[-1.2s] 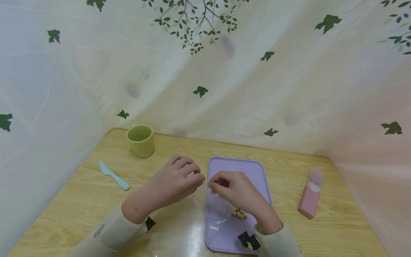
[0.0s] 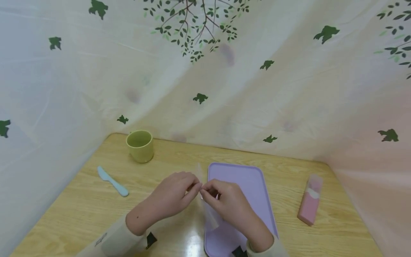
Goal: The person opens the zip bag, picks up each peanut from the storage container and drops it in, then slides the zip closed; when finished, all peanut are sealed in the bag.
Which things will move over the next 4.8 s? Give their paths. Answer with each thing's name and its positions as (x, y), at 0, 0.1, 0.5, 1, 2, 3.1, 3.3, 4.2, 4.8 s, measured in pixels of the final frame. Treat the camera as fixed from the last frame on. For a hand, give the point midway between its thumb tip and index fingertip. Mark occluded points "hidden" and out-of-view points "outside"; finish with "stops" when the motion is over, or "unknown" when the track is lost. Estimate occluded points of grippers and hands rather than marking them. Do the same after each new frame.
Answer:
clear plastic zip bag: (193, 208) (193, 208) (191, 208) (191, 206) (183, 195) (176, 200) stops
peanut in shell: (223, 204) (223, 204) (223, 204) (223, 204) (223, 204) (223, 204) (223, 204) (219, 202) (207, 190)
left hand: (201, 187) (201, 187) (198, 189) (193, 193) (177, 184) (182, 190) (181, 191) (185, 189) (188, 186)
right hand: (202, 193) (202, 193) (202, 195) (206, 193) (220, 187) (227, 200) (224, 201) (219, 197) (207, 185)

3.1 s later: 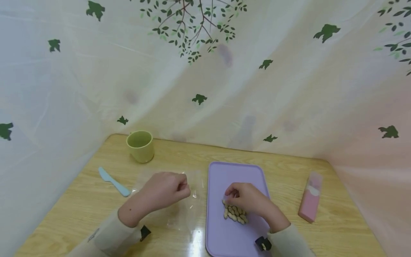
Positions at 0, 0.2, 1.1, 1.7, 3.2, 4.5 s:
peanut in shell: (224, 203) (224, 204) (219, 202) (207, 190) hidden hidden
right hand: (228, 199) (225, 201) (220, 197) (207, 185) (238, 192) (232, 202)

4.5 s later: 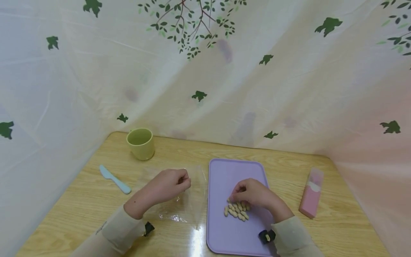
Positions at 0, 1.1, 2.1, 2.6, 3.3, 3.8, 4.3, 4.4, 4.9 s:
peanut in shell: (230, 201) (196, 191) hidden hidden hidden hidden hidden hidden hidden
peanut in shell: (248, 208) (248, 208) (248, 208) (248, 208) (247, 208) (247, 209) (247, 206) (246, 203) (219, 190)
right hand: (233, 198) (198, 191) (231, 183) (249, 197) (248, 208) (248, 209) (249, 205) (248, 201) (220, 188)

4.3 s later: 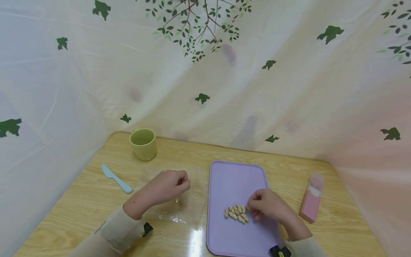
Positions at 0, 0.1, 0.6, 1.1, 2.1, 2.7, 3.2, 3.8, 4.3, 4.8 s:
peanut in shell: (247, 208) (247, 205) (220, 192) (206, 187) hidden hidden hidden hidden hidden hidden
peanut in shell: (243, 208) (243, 208) (243, 208) (243, 208) (243, 208) (244, 208) (243, 209) (244, 206) (223, 197) (206, 194)
right hand: (250, 207) (248, 203) (221, 189) (205, 186) (241, 184) (245, 207) (244, 210) (244, 205) (224, 194) (207, 190)

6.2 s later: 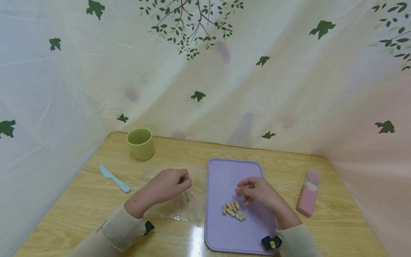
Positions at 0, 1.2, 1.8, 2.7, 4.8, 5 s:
peanut in shell: (237, 205) (235, 205) (235, 202) (202, 182) hidden hidden
right hand: (237, 189) (236, 205) (236, 200) (203, 179) (232, 206) (232, 207)

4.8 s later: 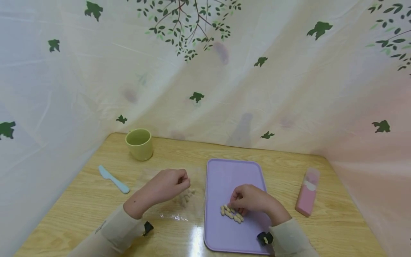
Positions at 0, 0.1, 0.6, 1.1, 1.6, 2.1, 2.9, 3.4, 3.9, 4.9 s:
peanut in shell: (231, 208) (231, 208) (231, 208) (230, 207) (225, 194) (206, 183) hidden hidden hidden hidden
right hand: (231, 206) (231, 207) (231, 208) (232, 207) (225, 191) (207, 179) (218, 174) (230, 192) (228, 205) (228, 208)

